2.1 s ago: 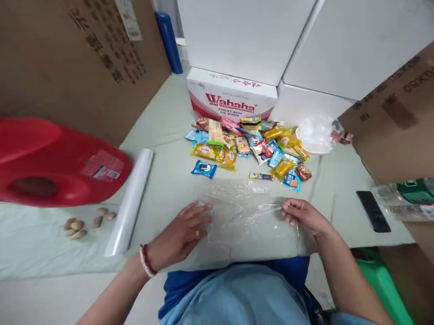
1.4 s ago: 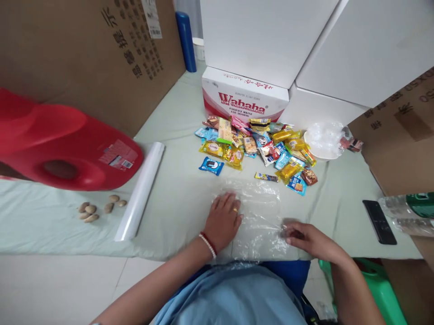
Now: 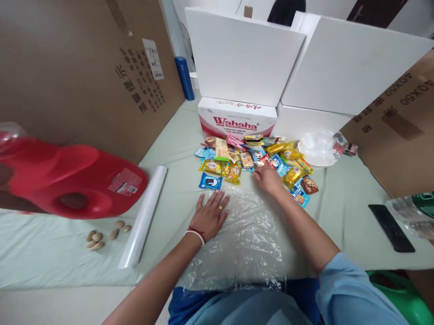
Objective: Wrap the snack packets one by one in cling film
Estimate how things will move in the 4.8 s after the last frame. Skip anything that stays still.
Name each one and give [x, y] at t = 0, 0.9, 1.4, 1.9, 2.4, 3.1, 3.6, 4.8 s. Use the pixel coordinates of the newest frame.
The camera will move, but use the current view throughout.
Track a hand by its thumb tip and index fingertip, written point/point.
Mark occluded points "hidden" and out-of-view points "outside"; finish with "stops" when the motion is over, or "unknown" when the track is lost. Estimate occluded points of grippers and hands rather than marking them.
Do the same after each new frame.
clear cling film sheet: [241, 239] [241, 239] [241, 239] [241, 239] [238, 246] [241, 226] [239, 219] [244, 215]
yellow snack packet: [232, 172] [251, 189] [238, 223] [238, 223] [237, 226] [241, 223] [237, 222] [244, 223]
slim blue and yellow candy packet: hidden hidden [266, 183] [240, 215] [240, 223] [242, 225] [238, 221] [247, 225]
left hand: [226, 210]/[230, 197] [226, 210]/[230, 197] [225, 210]/[230, 197] [225, 209]/[230, 197] [231, 223]/[243, 215] [237, 228]/[243, 223] [218, 252]/[222, 219] [242, 227]/[248, 219]
right hand: [255, 172]/[255, 173] [259, 192]/[257, 185] [269, 193]/[267, 185] [241, 219]/[237, 213] [240, 225]/[236, 221] [248, 237]/[240, 234] [246, 217]/[241, 219] [261, 220]/[259, 216]

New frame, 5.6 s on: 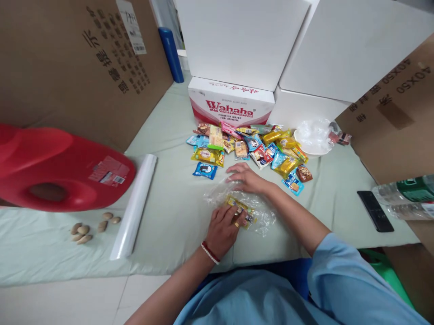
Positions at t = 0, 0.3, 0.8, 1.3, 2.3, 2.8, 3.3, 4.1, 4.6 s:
clear cling film sheet: [243, 206] [243, 198] [247, 202] [229, 196] [223, 207] [226, 207] [218, 205] [225, 209] [243, 208]
yellow snack packet: [240, 211] [240, 210] [242, 213] [232, 202] [230, 213] [232, 213] [229, 211] [228, 213] [240, 211]
slim blue and yellow candy packet: [247, 217] [248, 215] [251, 212] hidden hidden hidden hidden hidden [243, 208]
left hand: [240, 219]/[247, 212] [242, 217]/[249, 211] [246, 211]/[248, 207] [239, 213]/[243, 219] [207, 198]/[201, 195] [220, 205]/[217, 203] [198, 189]/[203, 187] [209, 195]/[205, 194] [235, 203]/[240, 207]
right hand: [234, 190]/[227, 183] [227, 165]/[227, 168] [259, 191]/[262, 194] [241, 222]/[243, 224] [245, 221]/[250, 228] [246, 224]/[254, 224] [244, 221]/[253, 225] [243, 224]/[236, 229] [250, 235]/[250, 240]

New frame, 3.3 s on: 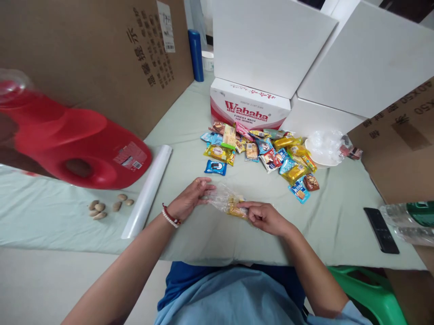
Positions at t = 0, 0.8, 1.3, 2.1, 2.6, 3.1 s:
clear cling film sheet: [227, 200] [232, 205] [249, 207] [257, 212] [252, 214] [258, 209]
yellow snack packet: [237, 208] [234, 210] [246, 210] [247, 214] [249, 216] [255, 207]
left hand: [210, 183]/[213, 182] [219, 190]/[214, 189] [242, 201]/[245, 206] [239, 206]/[233, 202] [240, 210]/[233, 211] [249, 215]/[254, 211]
right hand: [250, 220]/[258, 225] [247, 223]/[240, 226] [253, 234]/[253, 239] [289, 210]/[288, 213] [266, 212]/[266, 213] [263, 210]/[262, 214]

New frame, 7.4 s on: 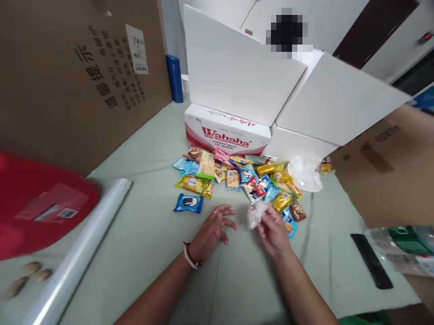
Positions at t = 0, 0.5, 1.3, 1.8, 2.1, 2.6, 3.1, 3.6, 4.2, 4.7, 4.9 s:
clear cling film sheet: [256, 214] [240, 226] [239, 227] [236, 221] [234, 217] [236, 218] [237, 218] [236, 224] [231, 222] [231, 220] [237, 218]
left hand: [226, 214]/[232, 210] [236, 226]/[227, 227] [229, 219]/[225, 223] [232, 224]/[227, 232] [228, 221]/[226, 227] [215, 209]/[219, 213] [235, 232]/[238, 233] [223, 224]/[227, 228] [223, 218]/[218, 228] [217, 211]/[218, 221] [209, 206]/[214, 214]
right hand: [265, 208]/[262, 207] [249, 216]/[248, 216] [250, 221]/[249, 216] [244, 221]/[246, 219] [253, 216]/[249, 217] [256, 216]/[258, 217] [249, 220]/[247, 215] [246, 225]/[247, 230] [248, 220]/[248, 222] [251, 220]/[252, 219] [268, 234]/[268, 232]

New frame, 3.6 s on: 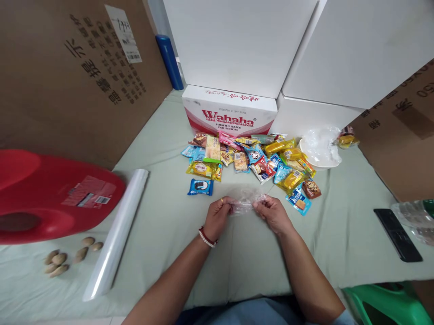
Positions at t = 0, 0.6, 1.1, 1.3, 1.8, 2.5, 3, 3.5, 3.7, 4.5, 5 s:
clear cling film sheet: [244, 202] [239, 201] [240, 199] [244, 197] [246, 215] [245, 227] [239, 229] [241, 246] [232, 239] [247, 229] [256, 224]
left hand: [232, 203]/[236, 206] [231, 197]/[228, 207] [224, 191]/[227, 201] [216, 187]/[223, 194] [220, 190]/[229, 195] [208, 207]/[212, 205] [233, 260]/[223, 238] [218, 233]/[222, 240] [190, 232]/[188, 233] [210, 193]/[209, 194] [230, 214]/[231, 207]
right hand: [253, 203]/[256, 208] [257, 198]/[257, 200] [259, 198]/[261, 197] [276, 210]/[278, 209] [271, 220]/[273, 208] [285, 249]/[281, 246] [231, 274]/[223, 266] [255, 221]/[253, 219] [266, 211]/[264, 215] [272, 210]/[272, 216] [275, 209]/[274, 214]

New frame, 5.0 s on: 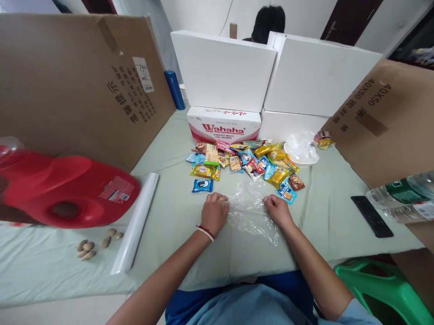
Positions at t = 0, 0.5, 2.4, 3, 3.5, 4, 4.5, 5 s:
clear cling film sheet: [250, 212] [255, 209] [252, 214] [243, 222] [242, 228] stops
brown snack packet: [296, 182] [296, 182] [296, 182] [296, 182] [296, 182] [302, 184] [237, 212] [237, 212]
left hand: [228, 205]/[229, 200] [238, 199]/[228, 188] [248, 217]/[250, 217] [239, 211]/[237, 196] [227, 211]/[223, 194] [224, 208]/[224, 194] stops
right hand: [265, 199]/[265, 205] [264, 199]/[264, 203] [223, 247]/[215, 239] [233, 246]/[223, 237] [282, 196]/[283, 186] [297, 187]/[302, 179] [237, 199]/[234, 194] [223, 170]/[222, 161]

